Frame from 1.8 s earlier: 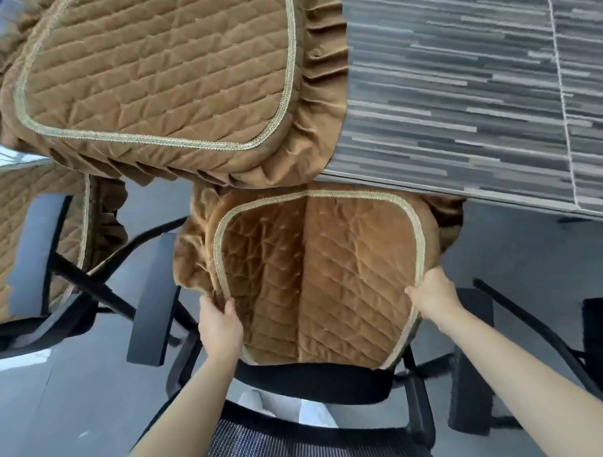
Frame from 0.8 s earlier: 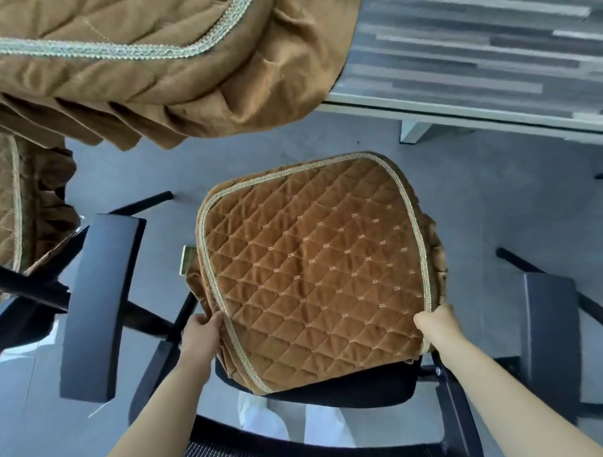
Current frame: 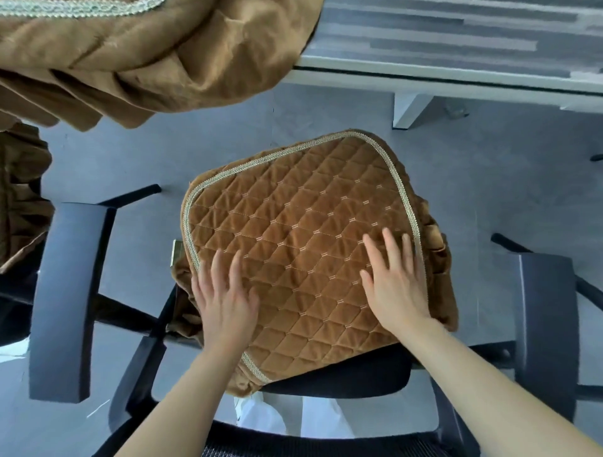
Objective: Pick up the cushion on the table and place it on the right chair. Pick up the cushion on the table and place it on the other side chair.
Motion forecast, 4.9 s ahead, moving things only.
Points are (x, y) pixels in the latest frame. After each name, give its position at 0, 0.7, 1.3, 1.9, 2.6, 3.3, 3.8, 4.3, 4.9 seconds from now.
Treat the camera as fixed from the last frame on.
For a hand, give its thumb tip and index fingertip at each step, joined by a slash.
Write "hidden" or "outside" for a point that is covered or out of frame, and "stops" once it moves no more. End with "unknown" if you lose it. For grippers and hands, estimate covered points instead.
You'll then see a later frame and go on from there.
brown quilted ruffled cushion: (306, 259) (311, 257) (296, 274) stops
brown quilted ruffled cushion: (132, 42) (132, 42) (132, 42) (132, 42) outside outside (512, 368) outside outside
left hand: (252, 290)/(235, 256) (271, 252)/(244, 220) (227, 284)/(222, 240) outside outside outside unknown
right hand: (365, 273)/(371, 237) (356, 262)/(363, 229) (291, 249)/(289, 206) outside outside outside unknown

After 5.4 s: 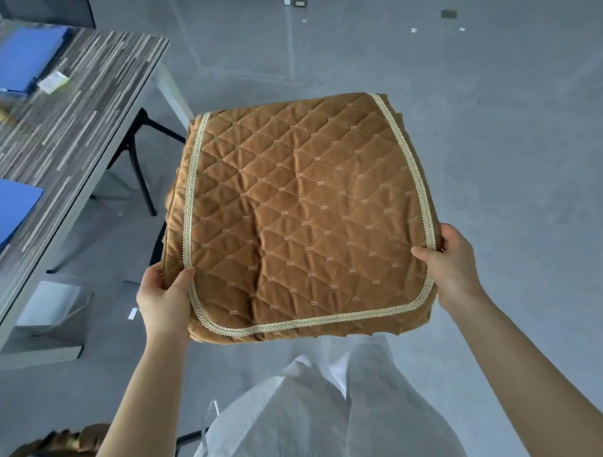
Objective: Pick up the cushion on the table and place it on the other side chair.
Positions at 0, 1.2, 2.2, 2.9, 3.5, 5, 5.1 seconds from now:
brown quilted ruffled cushion: (303, 217) (149, 122) (137, 132) (114, 180) (66, 148) (160, 211) (162, 217)
left hand: (189, 267)/(180, 263) (118, 235)/(106, 247) (130, 173)/(93, 162) (106, 209)/(104, 212) (22, 230)/(27, 236) (175, 268)/(170, 278) (176, 274)/(173, 281)
right hand: (414, 249)/(419, 229) (228, 85)/(211, 69) (155, 107)/(140, 121) (118, 109)/(108, 114) (168, 124)/(159, 119) (184, 163)/(175, 157) (179, 167)/(168, 160)

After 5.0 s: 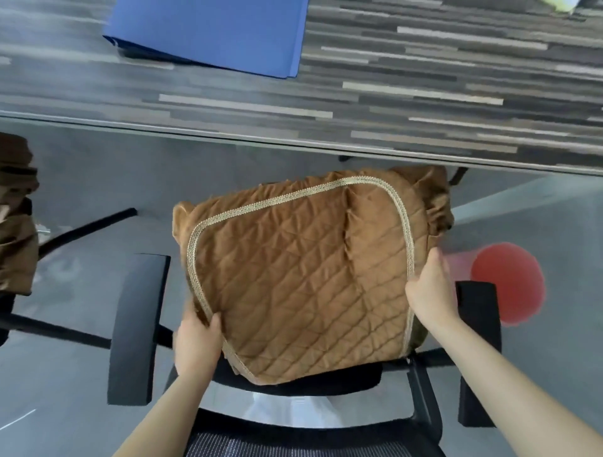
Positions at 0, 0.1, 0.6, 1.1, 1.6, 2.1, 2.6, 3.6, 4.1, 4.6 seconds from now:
brown quilted ruffled cushion: (306, 278) (298, 277) (292, 286) (290, 286) (293, 282) (294, 281) (295, 285) (293, 284) (293, 283) (300, 308)
left hand: (215, 314)/(201, 303) (210, 311)/(200, 306) (222, 315)/(212, 319) (218, 303)/(203, 297) (276, 296)/(267, 263) (279, 284)/(265, 253) (274, 244)/(253, 217) (236, 328)/(210, 299) (234, 343)/(212, 341) (229, 367)/(205, 362)
right hand: (418, 277)/(429, 251) (408, 261)/(419, 231) (388, 316)/(397, 307) (390, 320)/(400, 308) (332, 300)/(338, 269) (332, 293)/(339, 272) (317, 239)/(319, 215) (367, 300)/(377, 270) (362, 315)/(396, 298) (378, 356)/(401, 344)

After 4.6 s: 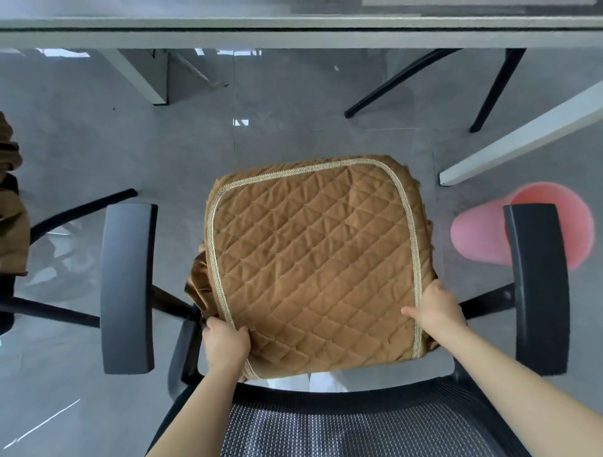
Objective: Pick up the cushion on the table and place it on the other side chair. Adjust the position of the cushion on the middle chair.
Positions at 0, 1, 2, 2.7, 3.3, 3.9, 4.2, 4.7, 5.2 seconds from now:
brown quilted ruffled cushion: (316, 267) (324, 275) (320, 274) (244, 223) stops
left hand: (243, 331)/(216, 327) (234, 228)/(214, 229) (231, 227)/(217, 218) (238, 287)/(226, 261) outside unknown
right hand: (406, 309)/(432, 295) (388, 204)/(423, 192) (401, 211)/(430, 191) (363, 232)/(380, 194) outside unknown

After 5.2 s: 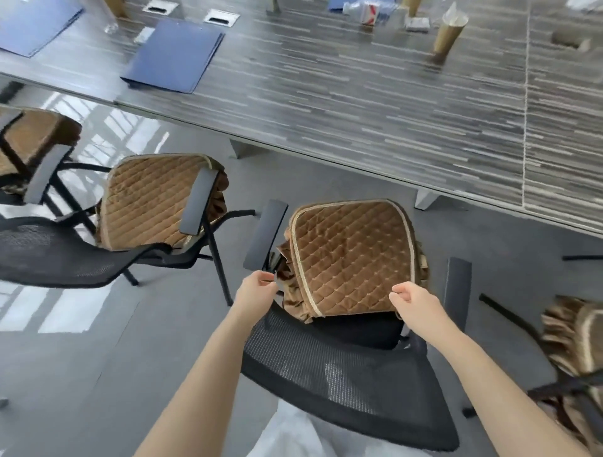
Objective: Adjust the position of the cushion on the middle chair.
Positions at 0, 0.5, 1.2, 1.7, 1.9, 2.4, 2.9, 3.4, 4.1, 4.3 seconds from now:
brown quilted ruffled cushion: (351, 258) (351, 258) (348, 257) (350, 267) (349, 273) (344, 281) (345, 286) (350, 289) (351, 286) (340, 262)
left hand: (275, 285)/(276, 277) (300, 268)/(297, 269) (315, 272)/(296, 270) (299, 270)/(286, 265) (294, 276)/(284, 269) (302, 278)/(290, 263) (310, 233)/(298, 237) (313, 237)/(301, 233) (313, 255)/(303, 242) (307, 260)/(307, 255)
right hand: (392, 293)/(392, 287) (410, 267)/(411, 271) (401, 264)/(420, 265) (405, 279)/(423, 277) (405, 294)/(420, 288) (395, 296)/(410, 300) (395, 246)/(418, 249) (405, 251)/(424, 250) (401, 265)/(416, 259) (389, 269)/(392, 267)

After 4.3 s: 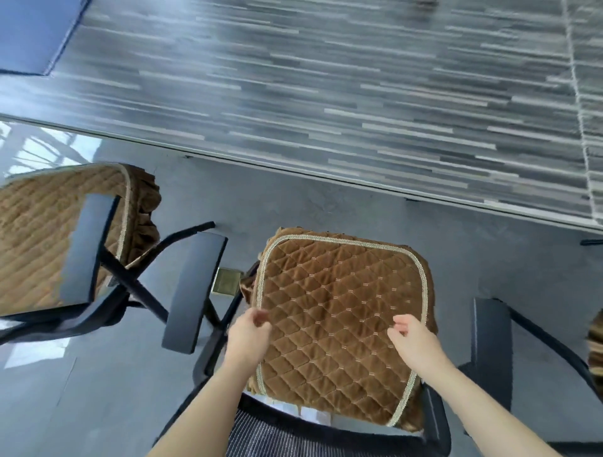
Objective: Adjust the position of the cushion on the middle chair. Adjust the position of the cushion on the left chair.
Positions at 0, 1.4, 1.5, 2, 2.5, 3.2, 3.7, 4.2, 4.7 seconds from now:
brown quilted ruffled cushion: (52, 236) (52, 236) (52, 236) (52, 236) (52, 236) (47, 232) (66, 234) (56, 249) (50, 247)
left hand: (265, 322)/(267, 311) outside outside outside outside outside outside outside outside
right hand: (389, 328)/(392, 317) outside outside outside outside (72, 254)/(99, 251) (107, 251)/(133, 247) (95, 273)/(111, 271) (96, 240)/(117, 228)

